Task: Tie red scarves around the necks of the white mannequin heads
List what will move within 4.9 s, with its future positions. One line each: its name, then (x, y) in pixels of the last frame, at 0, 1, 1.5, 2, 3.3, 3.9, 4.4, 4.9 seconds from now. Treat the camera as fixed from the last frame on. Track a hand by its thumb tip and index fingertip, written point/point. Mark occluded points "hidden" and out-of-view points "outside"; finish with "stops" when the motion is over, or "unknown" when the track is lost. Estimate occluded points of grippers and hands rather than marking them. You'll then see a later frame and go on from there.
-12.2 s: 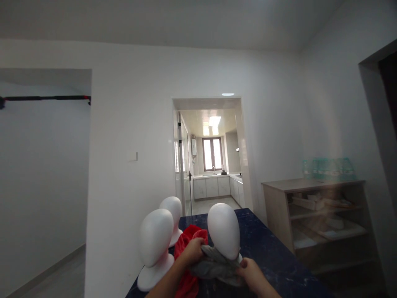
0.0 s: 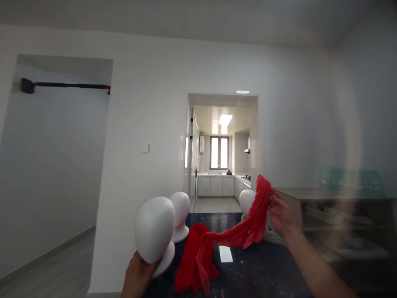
white mannequin head: (155, 234) (236, 253) (237, 257) (238, 265) stops
light red sheer scarf: (249, 226) (327, 224) (303, 246) (307, 250) (279, 229) (293, 222) (290, 233) (256, 239)
left hand: (160, 255)/(151, 250) (237, 278)/(228, 259) unknown
right hand: (271, 196)/(269, 189) (329, 173)/(324, 160) (294, 199)/(284, 183) (298, 214)/(284, 197) (298, 239)/(281, 232) (335, 226)/(314, 229) (275, 219)/(263, 214) (254, 276)/(246, 264)

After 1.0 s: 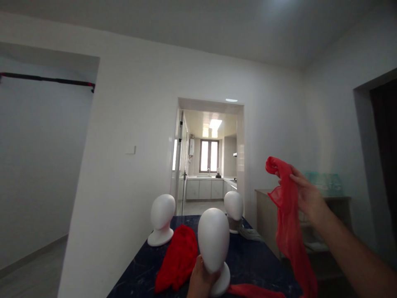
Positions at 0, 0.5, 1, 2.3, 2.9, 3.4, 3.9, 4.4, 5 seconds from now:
light red sheer scarf: (288, 217) (268, 236) (271, 239) (248, 222) (258, 215) (253, 223) (229, 231) (255, 204) (242, 214)
right hand: (289, 175)/(288, 164) (263, 197)/(258, 184) (265, 209)/(257, 196) (263, 230)/(251, 225) (285, 216)/(273, 220) (241, 211)/(235, 209) (223, 260)/(219, 252) (270, 223)/(266, 220) (258, 216)/(259, 224)

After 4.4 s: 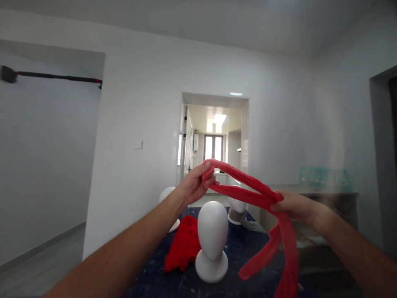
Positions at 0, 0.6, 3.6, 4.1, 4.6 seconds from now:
light red sheer scarf: (257, 195) (245, 205) (204, 269) (205, 273) (201, 270)
left hand: (213, 164)/(212, 172) (205, 203)/(203, 206) (206, 267)/(204, 265) (207, 265)/(204, 264) (201, 270)/(205, 267)
right hand: (271, 213)/(268, 210) (260, 208)/(261, 215) unknown

